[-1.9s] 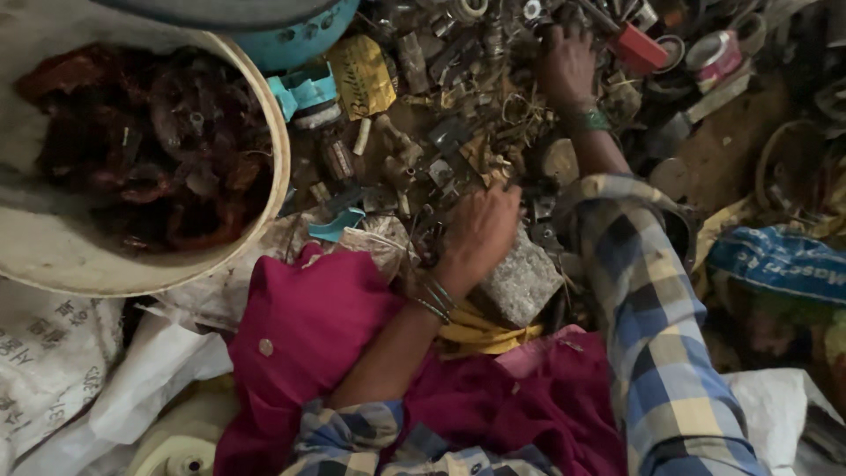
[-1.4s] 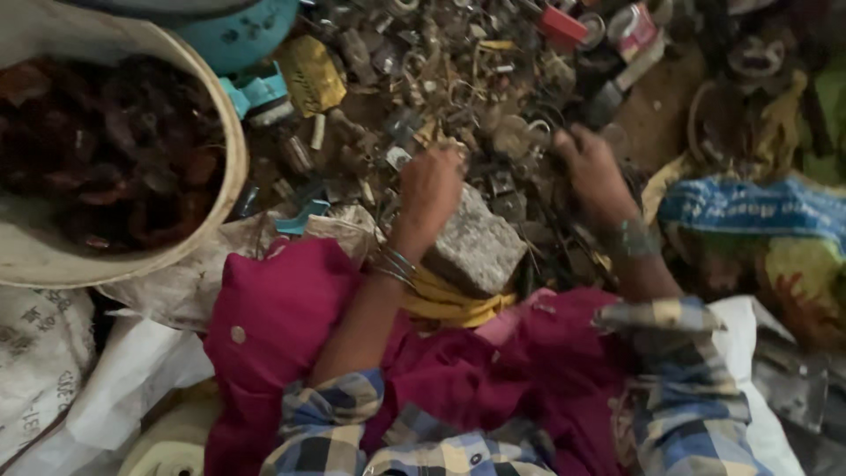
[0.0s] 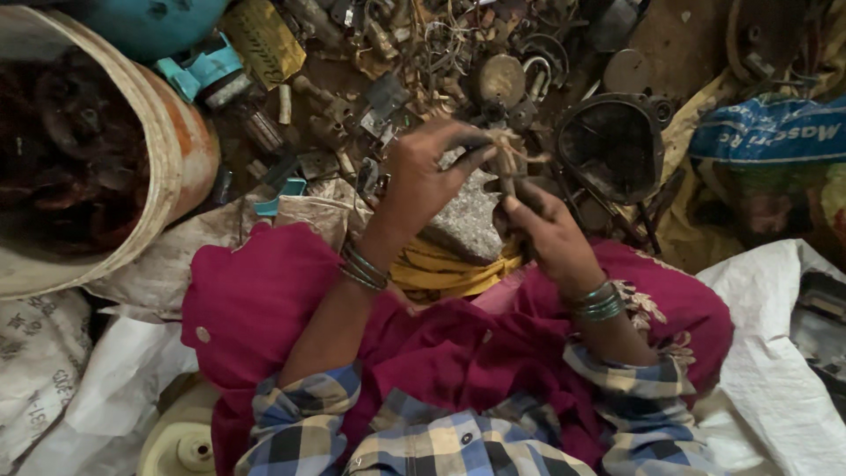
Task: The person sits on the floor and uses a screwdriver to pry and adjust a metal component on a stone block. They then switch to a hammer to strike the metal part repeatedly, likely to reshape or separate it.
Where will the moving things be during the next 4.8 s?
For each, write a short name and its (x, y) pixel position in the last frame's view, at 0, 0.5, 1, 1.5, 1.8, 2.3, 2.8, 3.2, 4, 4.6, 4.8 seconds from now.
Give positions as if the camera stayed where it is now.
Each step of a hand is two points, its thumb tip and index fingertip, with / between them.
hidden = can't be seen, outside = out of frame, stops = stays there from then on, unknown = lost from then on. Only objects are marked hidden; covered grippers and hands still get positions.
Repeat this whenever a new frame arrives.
brass metal valve fitting: (509, 165) (576, 145) (577, 150) (595, 156) (485, 188) (517, 163) (517, 176) (509, 169) (510, 164) (484, 169) (480, 170)
left hand: (490, 150)/(487, 137) (333, 87)/(275, 60) (356, 81)/(330, 70) (360, 81)/(336, 52) (362, 76)/(348, 51) (476, 161)/(490, 148) (488, 185)/(503, 154) (486, 182)/(495, 151) (478, 156)/(488, 144) (385, 90)/(390, 83) (378, 90)/(389, 87)
right hand: (512, 202)/(500, 189) (581, 183)/(550, 169) (594, 187)/(553, 167) (579, 200)/(554, 177) (507, 201)/(511, 200) (556, 169)/(554, 158) (551, 177)/(548, 166) (529, 186)/(529, 168) (525, 197)/(499, 207) (518, 182)/(523, 174) (506, 190)/(509, 186)

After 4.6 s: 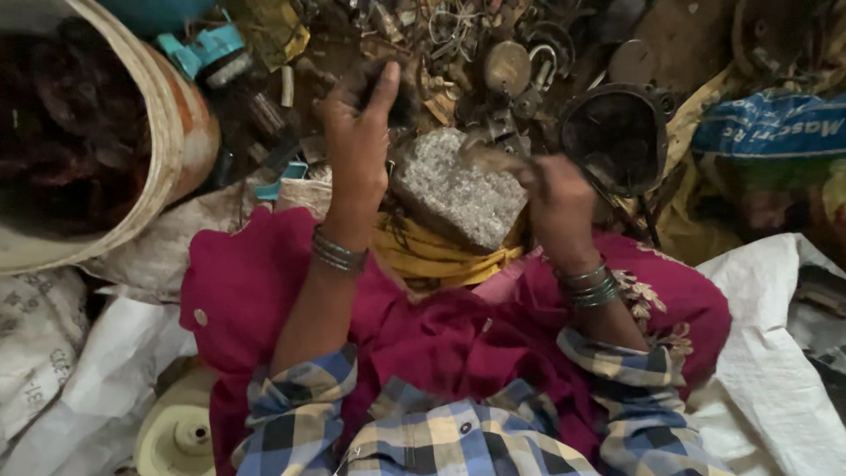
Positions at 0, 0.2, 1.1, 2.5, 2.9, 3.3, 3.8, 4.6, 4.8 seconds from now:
brass metal valve fitting: (492, 159) (487, 160) (491, 178) (478, 122) (482, 122) (444, 132) (453, 130) stops
green-handled screwdriver: hidden hidden hidden hidden (608, 180) (565, 202) (557, 202) (534, 187) (542, 206)
left hand: (392, 75)/(398, 68) (386, 74)/(397, 72) (398, 80)/(407, 75) (482, 133)/(486, 104) (488, 134)/(487, 114) (438, 114)/(448, 111) (441, 107)/(462, 122) (458, 113)/(472, 132) (458, 111)/(468, 130)
right hand: (526, 173)/(531, 165) (513, 180)/(516, 177) (498, 203)/(510, 209) (608, 148)/(609, 144) (616, 163)/(600, 167) (573, 208)/(554, 174) (553, 225)/(553, 185) (537, 221)/(536, 187) (554, 216)/(537, 196)

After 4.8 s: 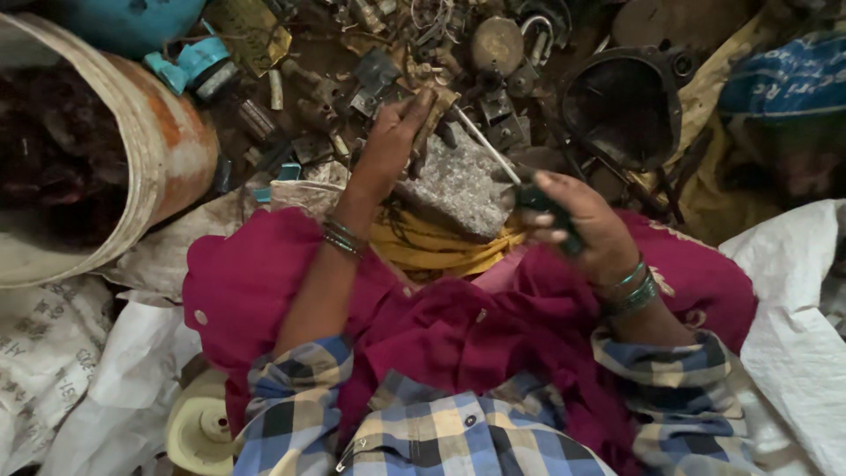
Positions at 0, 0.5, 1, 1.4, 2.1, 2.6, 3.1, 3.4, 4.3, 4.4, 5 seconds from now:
green-handled screwdriver: (520, 184) (500, 156) (508, 178) (535, 176) (507, 178) (543, 172) (532, 169) (517, 181) (545, 174) (541, 166) (513, 163)
left hand: (427, 94)/(445, 113) (419, 83)/(428, 123) (407, 87)/(433, 111) (406, 90)/(441, 97) (396, 93)/(437, 107) (410, 89)/(451, 117) (435, 96)/(446, 135) (413, 83)/(425, 139) (413, 88)/(425, 121) (422, 98)/(436, 115) (414, 105)/(442, 117)
right hand: (531, 193)/(515, 173) (507, 184)/(501, 147) (501, 196)/(487, 168) (534, 204)/(534, 155) (502, 198)/(504, 160) (532, 190)/(537, 153) (541, 199)/(539, 160) (507, 198)/(512, 164) (548, 195)/(552, 160) (548, 191)/(551, 159) (516, 178)/(510, 161)

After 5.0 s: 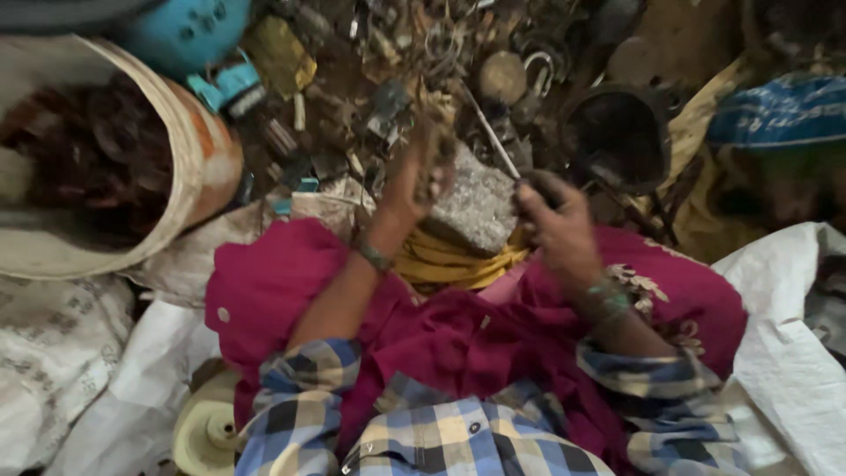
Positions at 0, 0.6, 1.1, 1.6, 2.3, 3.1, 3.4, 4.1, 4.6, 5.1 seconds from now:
brass metal valve fitting: (434, 143) (449, 159) (442, 154) (451, 151) (439, 151) (442, 131) (442, 133) (456, 130) stops
green-handled screwdriver: (517, 177) (551, 196) (543, 203) (526, 210) (504, 201) (496, 213) (517, 204) (552, 195) (571, 183) (556, 192)
left hand: (426, 124)/(451, 135) (438, 135)/(460, 153) (443, 143)/(439, 137) (449, 138)/(451, 132) (429, 133)/(446, 145) (445, 137)/(441, 116) (445, 131)/(444, 113) (471, 146)/(462, 125) (463, 152)/(454, 121) (460, 144)/(452, 125)
right hand: (519, 191)/(514, 176) (556, 218)/(565, 185) (547, 224)/(555, 194) (533, 233)/(533, 205) (507, 220)/(514, 195) (505, 230)/(497, 213) (517, 226)/(519, 198) (557, 218)/(561, 186) (573, 199)/(581, 173) (557, 212)/(568, 184)

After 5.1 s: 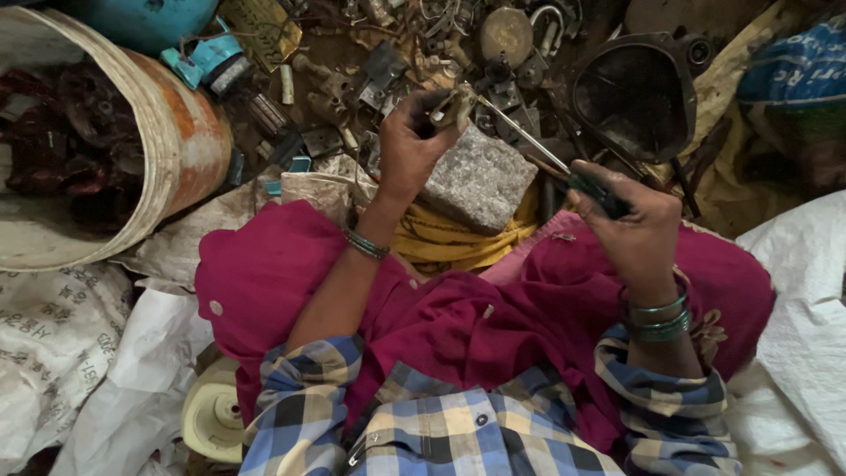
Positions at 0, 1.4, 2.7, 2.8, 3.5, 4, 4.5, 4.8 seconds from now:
brass metal valve fitting: (455, 106) (456, 104) (451, 103) (454, 108) (448, 132) (445, 108) (446, 108) (453, 119)
green-handled screwdriver: (568, 172) (576, 176) (585, 159) (569, 166) (538, 180) (525, 179) (515, 182) (532, 181)
left hand: (462, 119)/(453, 97) (465, 118)/(453, 89) (456, 116)/(451, 93) (451, 115)/(449, 91) (439, 107)/(459, 125) (442, 100)/(436, 107) (434, 89)/(455, 107) (450, 103)/(433, 141)
right hand: (570, 194)/(583, 163) (588, 191)/(582, 165) (582, 186)/(584, 161) (568, 189)/(570, 161) (539, 203)/(547, 169) (531, 203)/(528, 172) (520, 211)/(525, 178) (536, 204)/(542, 179)

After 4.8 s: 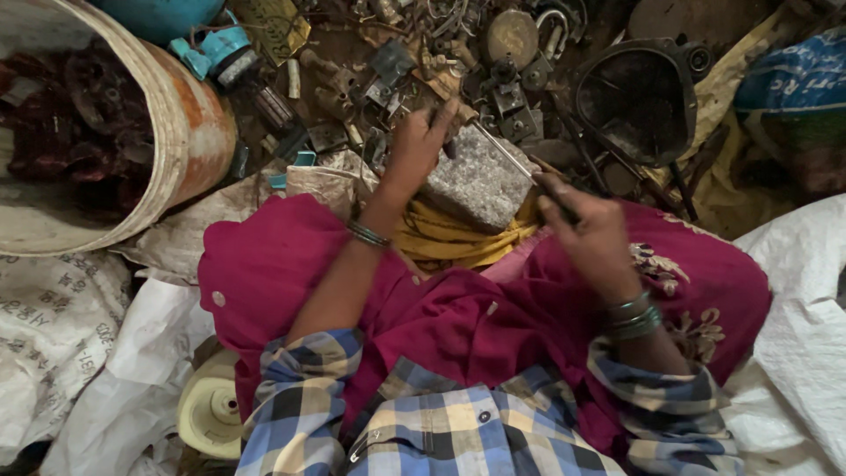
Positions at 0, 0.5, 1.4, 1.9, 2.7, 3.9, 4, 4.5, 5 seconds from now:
brass metal valve fitting: (456, 119) (470, 135) (457, 130) (458, 128) (424, 116) (450, 123) (449, 122) (448, 118) (441, 115)
green-handled screwdriver: (534, 178) (564, 188) (538, 185) (536, 198) (520, 186) (526, 196) (526, 195) (524, 199) (521, 179)
left hand: (453, 103)/(436, 141) (470, 123)/(448, 154) (461, 117)/(435, 140) (463, 114)/(446, 115) (404, 86)/(419, 133) (446, 103)/(445, 121) (442, 104)/(443, 123) (443, 101)/(436, 121) (434, 96)/(425, 122)
right hand: (538, 201)/(543, 177) (576, 212)/(565, 183) (527, 197)/(546, 186) (528, 200)/(534, 192) (525, 197)/(512, 199) (528, 210)/(522, 183) (530, 211)/(517, 187) (534, 212)/(512, 191) (522, 197)/(528, 170)

